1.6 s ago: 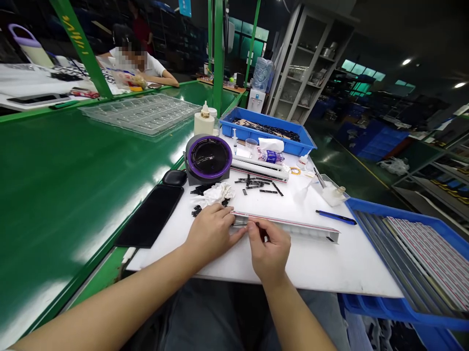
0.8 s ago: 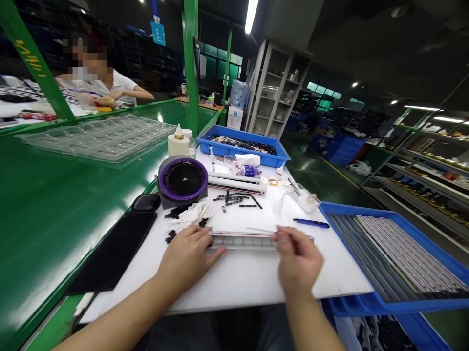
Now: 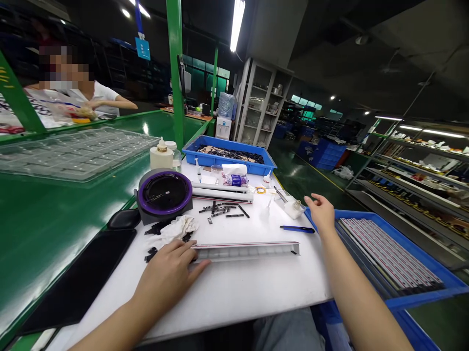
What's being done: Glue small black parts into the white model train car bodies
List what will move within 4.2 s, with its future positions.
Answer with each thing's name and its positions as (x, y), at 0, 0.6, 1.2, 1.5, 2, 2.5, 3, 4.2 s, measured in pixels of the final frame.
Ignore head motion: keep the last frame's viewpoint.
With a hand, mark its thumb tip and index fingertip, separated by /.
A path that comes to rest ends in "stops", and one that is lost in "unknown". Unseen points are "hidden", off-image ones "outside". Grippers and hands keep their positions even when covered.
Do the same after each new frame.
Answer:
white model train car body with red stripe: (234, 252) (230, 252) (228, 251) (228, 251) (228, 247) (228, 247) (228, 247) (248, 195)
left hand: (208, 259)/(196, 261) (208, 260)/(197, 261) (209, 261)/(198, 256) (209, 262)/(198, 257) (208, 260)/(196, 259) (205, 260)/(194, 262) (205, 259)/(195, 256) (203, 249)/(211, 234)
right hand: (308, 197)/(311, 197) (280, 240)/(278, 240) (278, 240)/(275, 244) (278, 240)/(275, 244) (278, 241)/(277, 240) (266, 251)/(271, 236) (273, 250)/(275, 233) (261, 242)/(269, 229)

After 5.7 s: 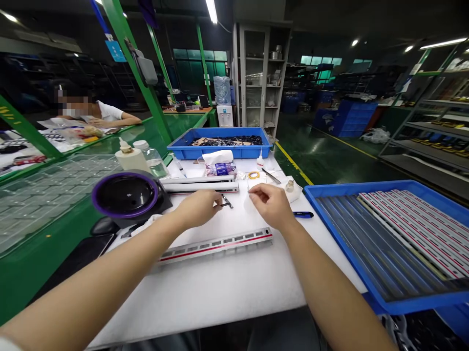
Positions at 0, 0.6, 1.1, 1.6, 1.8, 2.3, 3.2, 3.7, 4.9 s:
white model train car body with red stripe: (213, 249) (213, 249) (213, 249) (213, 249) (213, 249) (213, 249) (213, 249) (213, 249) (168, 272)
black plastic strip of small parts: (222, 205) (251, 220) (252, 216) (243, 210) (224, 199) (237, 205) (253, 217) (231, 207) (190, 217)
small black plastic part: hidden hidden hidden (250, 207) (247, 208) (253, 220) stops
small black plastic part: hidden hidden hidden hidden hidden hidden hidden (261, 197) (237, 223)
left hand: (220, 207)/(219, 210) (238, 222)/(242, 223) (239, 220)/(242, 221) (235, 212)/(236, 214) (218, 201)/(219, 197) (222, 203)/(218, 206) (242, 223)/(245, 222) (222, 213)/(225, 212) (223, 238)/(231, 229)
right hand: (252, 195)/(248, 193) (247, 211)/(247, 211) (244, 216)/(242, 215) (250, 201)/(252, 205) (246, 206)/(247, 209) (246, 210)/(247, 211) (245, 211)/(249, 213) (261, 194)/(265, 196) (243, 221)/(242, 224)

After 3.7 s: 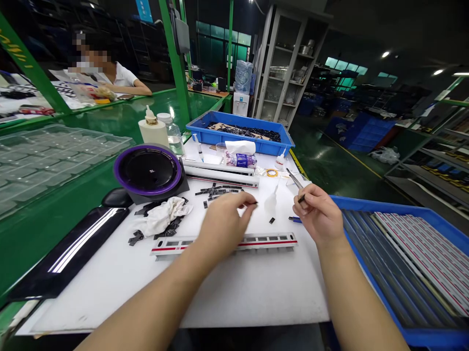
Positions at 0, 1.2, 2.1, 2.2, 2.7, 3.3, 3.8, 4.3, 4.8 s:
white model train car body with red stripe: (238, 243) (182, 256) (175, 246) (176, 247) (183, 243) stops
small white glue squeeze bottle with long nozzle: (270, 204) (270, 204) (270, 204) (270, 204) (295, 190) (311, 201) (293, 211) stops
black plastic strip of small parts: (254, 203) (206, 204) stops
small black plastic part: (301, 200) (269, 222) (254, 219) (255, 220) (257, 223) stops
left hand: (253, 208)/(255, 207) (246, 234)/(253, 226) (244, 229)/(251, 226) (245, 229)/(253, 226) (246, 230)/(254, 228) stops
right hand: (304, 197)/(304, 200) (276, 221)/(274, 224) (280, 200)/(281, 183) (273, 202)/(275, 183) (294, 190)/(292, 174) (306, 190)/(296, 201) (279, 204)/(278, 216) stops

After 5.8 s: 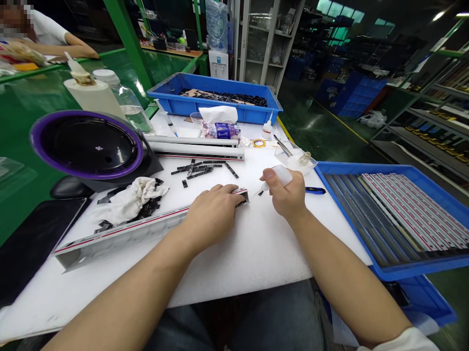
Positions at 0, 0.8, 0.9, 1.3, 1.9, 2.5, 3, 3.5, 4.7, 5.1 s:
thin applicator stick: hidden hidden hidden hidden (308, 158) (310, 158) (317, 146) (254, 185) (299, 263) (330, 313)
small white glue squeeze bottle with long nozzle: (279, 177) (295, 154) (292, 154) (266, 165) (263, 172) stops
right hand: (265, 170)/(264, 184) (297, 150)/(287, 148) (289, 153)/(285, 145) (261, 169)/(263, 159) (343, 145)/(345, 130) (315, 145)/(312, 146) (331, 139)/(327, 141) (256, 174)/(259, 178) (316, 244)/(318, 244) (331, 312)/(330, 313)

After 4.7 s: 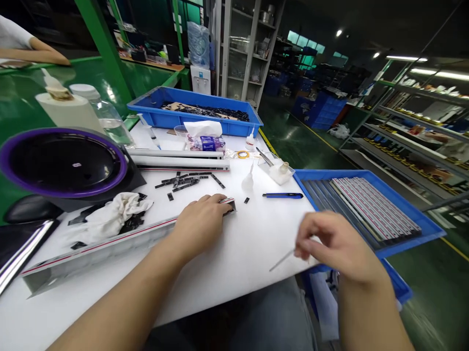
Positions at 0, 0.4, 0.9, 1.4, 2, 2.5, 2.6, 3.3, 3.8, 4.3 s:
white model train car body with red stripe: (139, 242) (137, 242) (136, 243) (137, 240) (143, 233) (145, 234) (144, 235) (144, 235) (145, 233) (180, 236)
thin applicator stick: (283, 259) (314, 305) (296, 289) (327, 160) (287, 159) hidden hidden hidden hidden hidden
small black plastic part: (246, 200) (246, 200) (246, 200) (246, 200) (246, 200) (246, 200) (246, 200) (246, 200) (245, 201) (276, 167)
left hand: (219, 215)/(232, 212) (221, 217)/(233, 210) (221, 217)/(233, 210) (218, 216)/(232, 212) (219, 213)/(232, 210) (221, 209)/(231, 207) (222, 210)/(232, 208) (219, 214)/(234, 209) (219, 211)/(233, 208) (253, 233)/(248, 220)
right hand: (296, 240)/(297, 241) (315, 303)/(315, 305) (313, 299)/(312, 300) (330, 162)/(332, 163) (291, 155)/(293, 154) (274, 169)/(269, 167) (262, 181)/(255, 180) (249, 201)/(250, 201) (249, 200)/(245, 203) (278, 164)/(278, 165)

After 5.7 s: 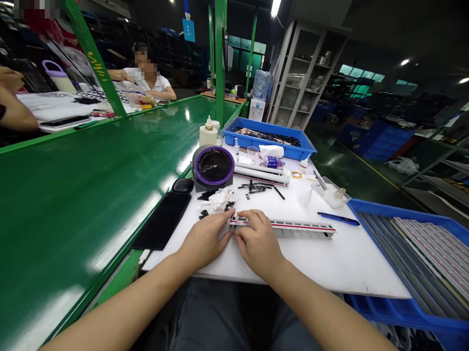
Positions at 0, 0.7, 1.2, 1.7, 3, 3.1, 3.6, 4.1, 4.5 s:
small white glue squeeze bottle with long nozzle: (304, 198) (304, 198) (304, 198) hidden (263, 213) stops
left hand: (230, 231)/(235, 211) (228, 229)/(235, 226) (231, 222)/(234, 224) (243, 223)/(236, 219) stops
right hand: (238, 234)/(233, 238) (294, 237)/(290, 221) (316, 205)/(323, 191) unknown

